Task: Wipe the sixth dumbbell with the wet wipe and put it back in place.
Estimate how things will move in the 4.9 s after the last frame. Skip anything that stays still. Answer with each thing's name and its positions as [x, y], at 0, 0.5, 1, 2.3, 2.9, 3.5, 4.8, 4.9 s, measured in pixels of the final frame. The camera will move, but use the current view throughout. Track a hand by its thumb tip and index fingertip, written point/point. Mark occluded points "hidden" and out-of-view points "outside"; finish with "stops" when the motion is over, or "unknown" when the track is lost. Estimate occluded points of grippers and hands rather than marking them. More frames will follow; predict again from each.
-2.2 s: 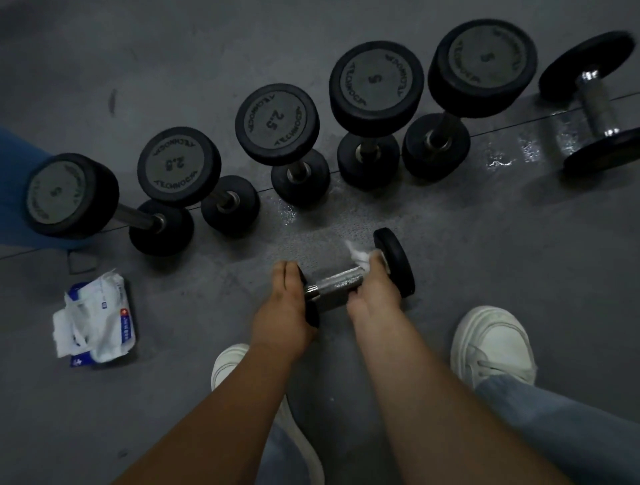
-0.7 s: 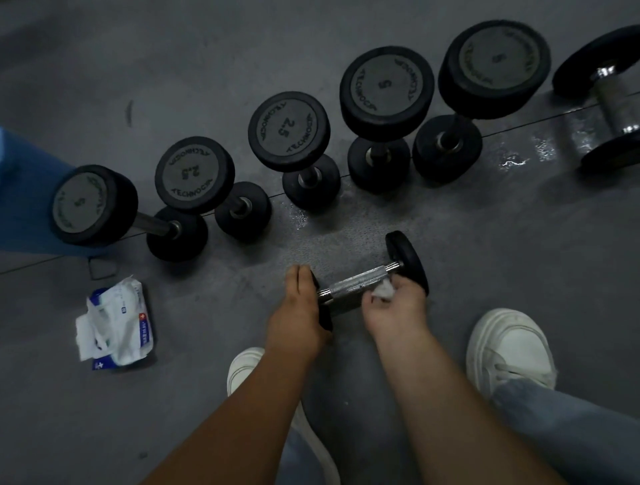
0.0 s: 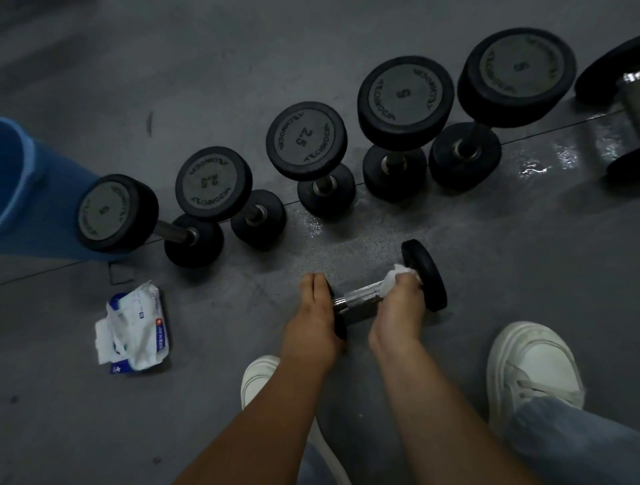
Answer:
crumpled white wet wipe: [396, 278] [400, 285] [409, 321] [414, 275] [399, 278] [399, 317] [383, 276] [392, 271]
right hand: [395, 274]/[393, 271] [398, 266]/[393, 275] [386, 323]/[389, 318] [396, 265]/[389, 269] [401, 266]/[393, 271] [393, 315]/[391, 308] [382, 262]/[381, 271] [374, 264]/[378, 266]

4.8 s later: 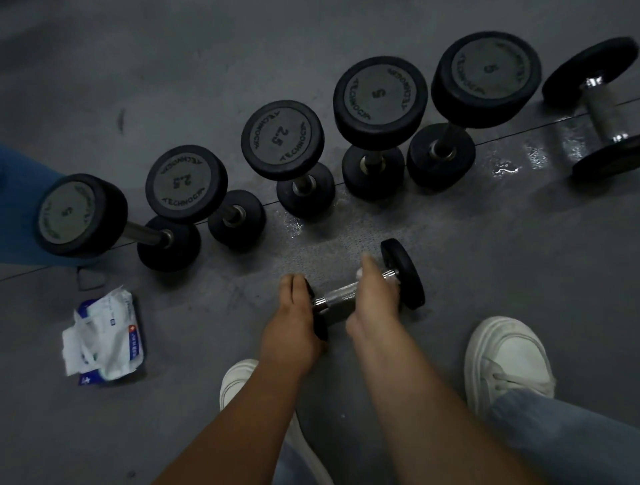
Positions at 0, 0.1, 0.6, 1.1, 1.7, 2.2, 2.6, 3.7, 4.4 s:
small black dumbbell with chrome handle: [351, 290] [351, 288] [346, 282] [352, 292] [360, 319] [344, 291] [333, 252] [343, 288] [364, 332]
crumpled white wet wipe: [362, 274] [371, 269] [343, 282] [328, 282] [371, 293] [358, 265] [304, 248] [327, 298] [340, 337]
left hand: [324, 340]/[306, 281] [323, 336]/[305, 278] [317, 334]/[298, 275] [322, 341]/[292, 268] [339, 377]/[310, 304] [316, 322]/[287, 273] [306, 289]/[282, 228] [327, 338]/[298, 268] [339, 390]/[314, 306]
right hand: [361, 260]/[360, 269] [354, 263]/[357, 264] [337, 285]/[346, 269] [344, 321]/[325, 280] [367, 319]/[354, 302] [365, 288]/[348, 257] [313, 277]/[298, 257] [339, 299]/[325, 287] [348, 346]/[332, 327]

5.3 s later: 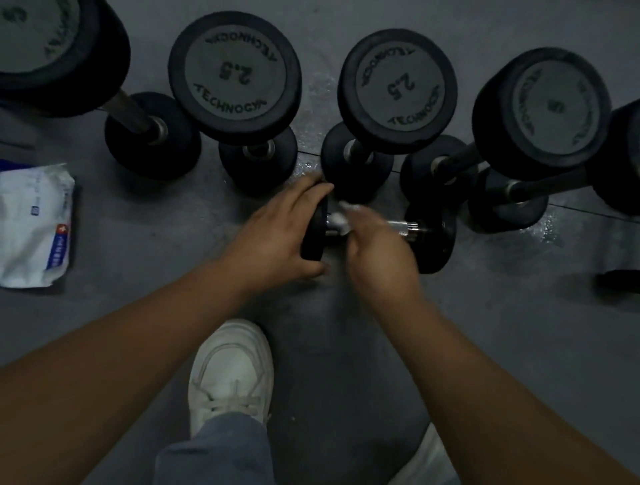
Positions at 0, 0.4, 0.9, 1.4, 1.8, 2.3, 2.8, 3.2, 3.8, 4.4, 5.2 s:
small black dumbbell with chrome handle: [373, 228] [373, 292] [364, 402] [367, 392] [371, 314] [374, 249] [377, 232] [364, 240] [395, 328] [341, 379] [351, 264]
crumpled white wet wipe: [342, 218] [364, 270] [348, 373] [352, 351] [354, 297] [347, 246] [344, 227] [355, 240] [356, 326] [354, 352] [360, 254]
left hand: [325, 272]/[327, 186] [333, 334]/[333, 238] [321, 454]/[336, 341] [320, 409]/[311, 336] [324, 326]/[308, 251] [329, 281]/[325, 194] [334, 273]/[327, 187] [325, 239]/[306, 197] [360, 394]/[353, 310] [283, 435]/[296, 341] [320, 278]/[304, 194]
right hand: [357, 232]/[345, 205] [375, 277]/[361, 262] [355, 384]/[347, 357] [356, 370]/[345, 340] [368, 317]/[358, 281] [356, 263]/[350, 223] [360, 243]/[347, 207] [363, 255]/[353, 217] [373, 342]/[358, 315] [356, 366]/[348, 348] [355, 280]/[357, 232]

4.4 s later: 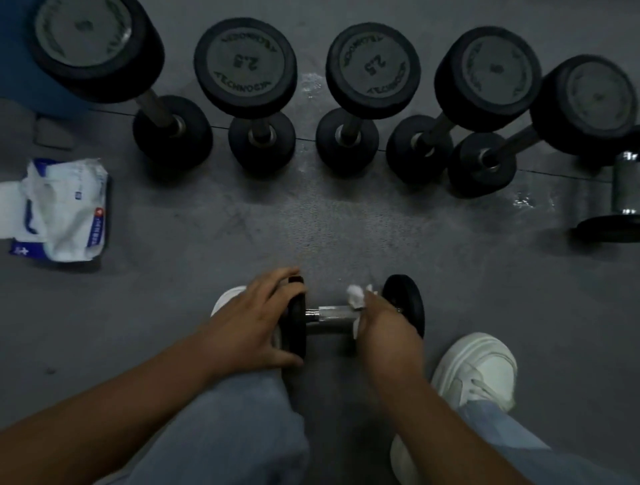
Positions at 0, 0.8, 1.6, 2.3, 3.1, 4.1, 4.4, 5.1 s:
small black dumbbell with chrome handle: [348, 314] [349, 218] [350, 243] [349, 331] [348, 224] [349, 203] [349, 243] [351, 236]
crumpled white wet wipe: [358, 297] [356, 211] [362, 236] [343, 312] [341, 211] [354, 188] [359, 225] [355, 226]
left hand: [302, 364]/[307, 286] [323, 231]/[304, 163] [315, 284]/[307, 203] [310, 376]/[319, 301] [317, 238]/[309, 199] [311, 232]/[301, 171] [313, 283]/[313, 205] [314, 246]/[311, 194]
right hand: [360, 307]/[353, 296] [354, 233]/[352, 194] [356, 259]/[359, 220] [339, 338]/[331, 308] [340, 233]/[327, 211] [364, 194]/[355, 176] [367, 235]/[357, 222] [354, 242]/[344, 220]

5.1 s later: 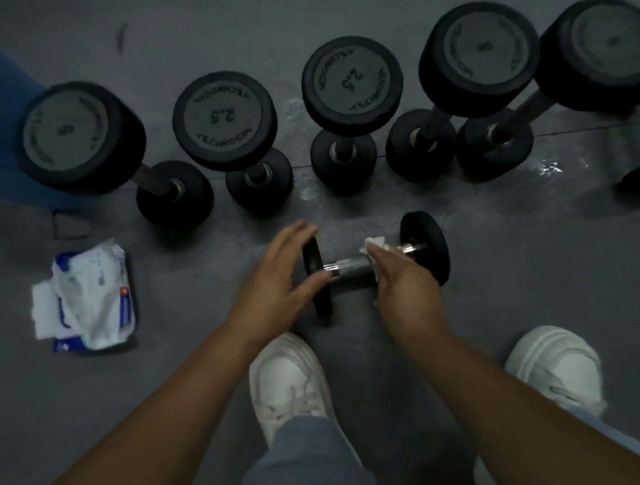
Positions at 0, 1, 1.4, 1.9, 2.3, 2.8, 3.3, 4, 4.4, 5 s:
small black dumbbell with chrome handle: [371, 262] [367, 242] [380, 289] [400, 351] [375, 275] [349, 193] [352, 190] [369, 246] [384, 291] [378, 270]
crumpled white wet wipe: [373, 247] [372, 221] [357, 275] [368, 337] [376, 252] [343, 181] [343, 172] [374, 231] [354, 284] [386, 246]
left hand: [335, 283]/[319, 228] [341, 275]/[322, 222] [356, 329]/[335, 260] [366, 424]/[362, 328] [358, 315]/[334, 251] [328, 242]/[297, 166] [322, 238]/[299, 168] [339, 297]/[321, 221] [349, 344]/[335, 261] [327, 283]/[311, 244]
right hand: [376, 265]/[360, 243] [380, 226]/[371, 206] [369, 284]/[358, 270] [375, 348]/[365, 333] [387, 264]/[371, 245] [342, 228]/[333, 185] [341, 216]/[339, 177] [379, 265]/[370, 215] [371, 324]/[352, 275] [388, 271]/[378, 240]

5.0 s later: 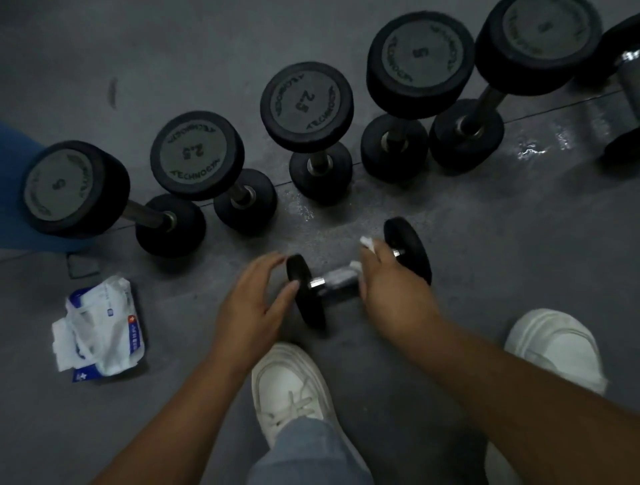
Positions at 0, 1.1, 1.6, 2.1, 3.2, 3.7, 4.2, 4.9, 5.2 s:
small black dumbbell with chrome handle: [355, 273] [342, 233] [362, 293] [380, 334] [343, 233] [361, 283] [380, 328] [352, 261] [333, 216]
crumpled white wet wipe: [364, 249] [312, 233] [355, 272] [366, 314] [308, 228] [346, 266] [374, 302] [372, 235] [329, 203]
left hand: [305, 291]/[290, 255] [317, 282]/[292, 214] [335, 351]/[320, 265] [347, 393]/[323, 292] [319, 276]/[295, 214] [337, 330]/[320, 254] [342, 394]/[332, 299] [334, 326]/[304, 247] [300, 246]/[271, 196]
right hand: [368, 273]/[357, 244] [323, 274]/[302, 232] [353, 307]/[341, 272] [363, 337]/[355, 331] [312, 256]/[298, 230] [358, 289]/[350, 277] [383, 325]/[381, 308] [379, 280]/[371, 226] [343, 243]/[322, 198]

